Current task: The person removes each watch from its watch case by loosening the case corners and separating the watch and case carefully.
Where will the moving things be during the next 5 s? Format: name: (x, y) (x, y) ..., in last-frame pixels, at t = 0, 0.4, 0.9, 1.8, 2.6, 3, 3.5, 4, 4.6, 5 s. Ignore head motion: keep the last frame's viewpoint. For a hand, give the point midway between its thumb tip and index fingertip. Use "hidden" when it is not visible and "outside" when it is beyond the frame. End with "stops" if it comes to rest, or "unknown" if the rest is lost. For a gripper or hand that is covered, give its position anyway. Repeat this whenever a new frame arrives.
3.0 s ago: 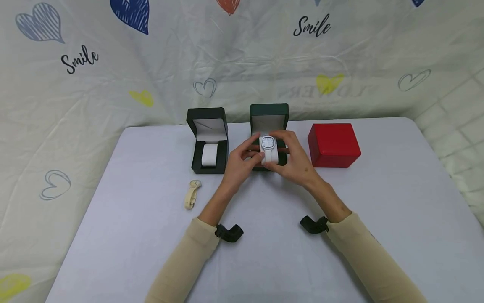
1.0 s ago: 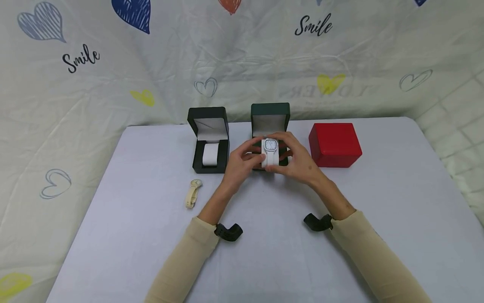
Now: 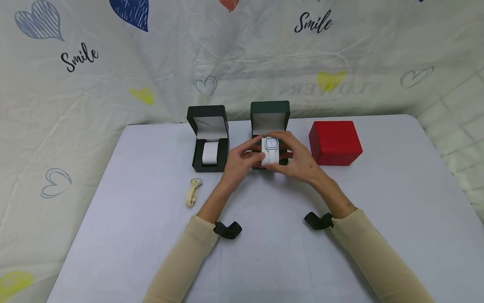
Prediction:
white wristwatch: (271, 146) (273, 146) (274, 146) (276, 147) (276, 148) (277, 147) (278, 147) (278, 148) (281, 145) (283, 144)
right hand: (273, 150) (276, 149) (276, 149) (277, 150) (278, 150) (280, 150) (280, 150) (281, 151) (283, 149) (285, 146)

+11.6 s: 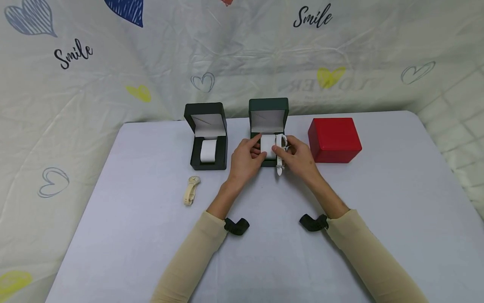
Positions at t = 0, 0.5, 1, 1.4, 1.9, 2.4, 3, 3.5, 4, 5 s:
white wristwatch: (280, 146) (279, 145) (279, 145) (279, 145) (279, 145) (280, 145) (280, 146) (275, 146) (272, 148) (270, 147)
right hand: (282, 145) (282, 146) (282, 147) (282, 148) (282, 148) (282, 147) (281, 145) (276, 146) (273, 148) (280, 139)

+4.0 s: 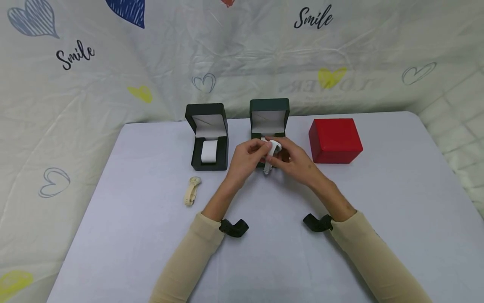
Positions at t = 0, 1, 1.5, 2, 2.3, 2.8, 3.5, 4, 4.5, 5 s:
left hand: (278, 146) (276, 147) (277, 150) (278, 150) (278, 150) (279, 150) (279, 153) (277, 156) (275, 160) (273, 165)
right hand: (274, 149) (281, 140) (280, 140) (282, 139) (281, 138) (283, 139) (283, 141) (281, 142) (279, 146) (276, 149)

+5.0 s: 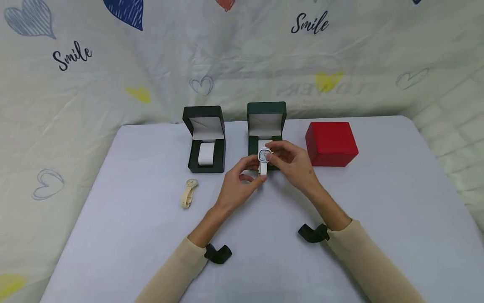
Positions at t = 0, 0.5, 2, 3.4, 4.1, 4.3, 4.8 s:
white wristwatch: (264, 158) (262, 161) (249, 176) (243, 181) (242, 185) stops
left hand: (270, 167) (267, 169) (255, 185) (248, 189) stops
right hand: (273, 152) (270, 156) (258, 173) (252, 180) (252, 184) stops

